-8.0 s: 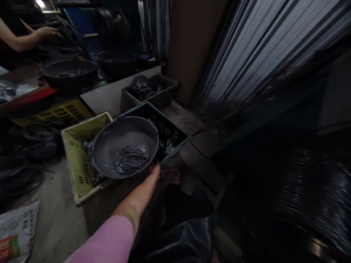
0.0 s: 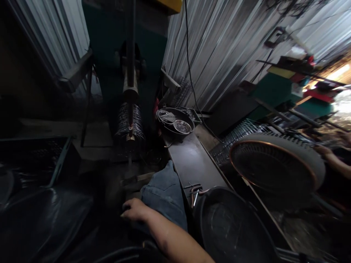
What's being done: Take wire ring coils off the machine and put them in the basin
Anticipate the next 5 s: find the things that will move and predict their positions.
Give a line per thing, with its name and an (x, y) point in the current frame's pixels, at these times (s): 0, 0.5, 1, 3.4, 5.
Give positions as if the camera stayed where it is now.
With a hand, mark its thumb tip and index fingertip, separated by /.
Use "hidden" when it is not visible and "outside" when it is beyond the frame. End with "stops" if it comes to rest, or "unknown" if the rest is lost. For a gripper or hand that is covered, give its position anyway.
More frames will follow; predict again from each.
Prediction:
coil of wire rings: (130, 133) (130, 133) (130, 133) (131, 149) hidden

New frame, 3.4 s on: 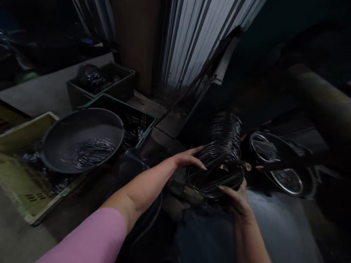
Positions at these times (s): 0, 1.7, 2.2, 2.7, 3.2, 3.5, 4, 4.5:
coil of wire rings: (215, 169) hidden (153, 206) (157, 199) (148, 226) (151, 216) (137, 243) (135, 243)

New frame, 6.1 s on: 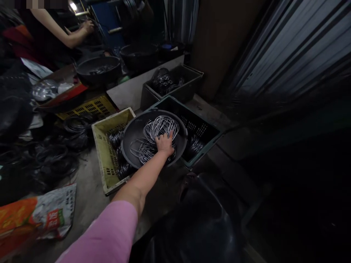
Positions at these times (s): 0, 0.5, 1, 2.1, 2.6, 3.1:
left hand: (172, 148)/(172, 130) (164, 148)/(153, 133) (280, 189)/(252, 142) (297, 218)/(279, 183) outside/(317, 194) outside/(346, 207)

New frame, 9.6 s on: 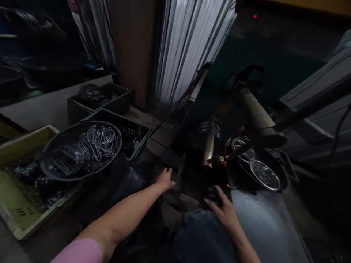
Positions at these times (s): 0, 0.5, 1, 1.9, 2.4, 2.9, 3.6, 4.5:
coil of wire rings: (209, 131) (206, 132) (204, 134) (198, 161) (201, 165) (183, 178) (155, 262) (163, 238)
left hand: (178, 182)/(175, 166) (179, 178)/(179, 166) (180, 180)/(180, 169) (190, 150)/(185, 145) (192, 166)/(192, 153) (181, 164)/(191, 165) (170, 250)/(185, 201) outside/(179, 213)

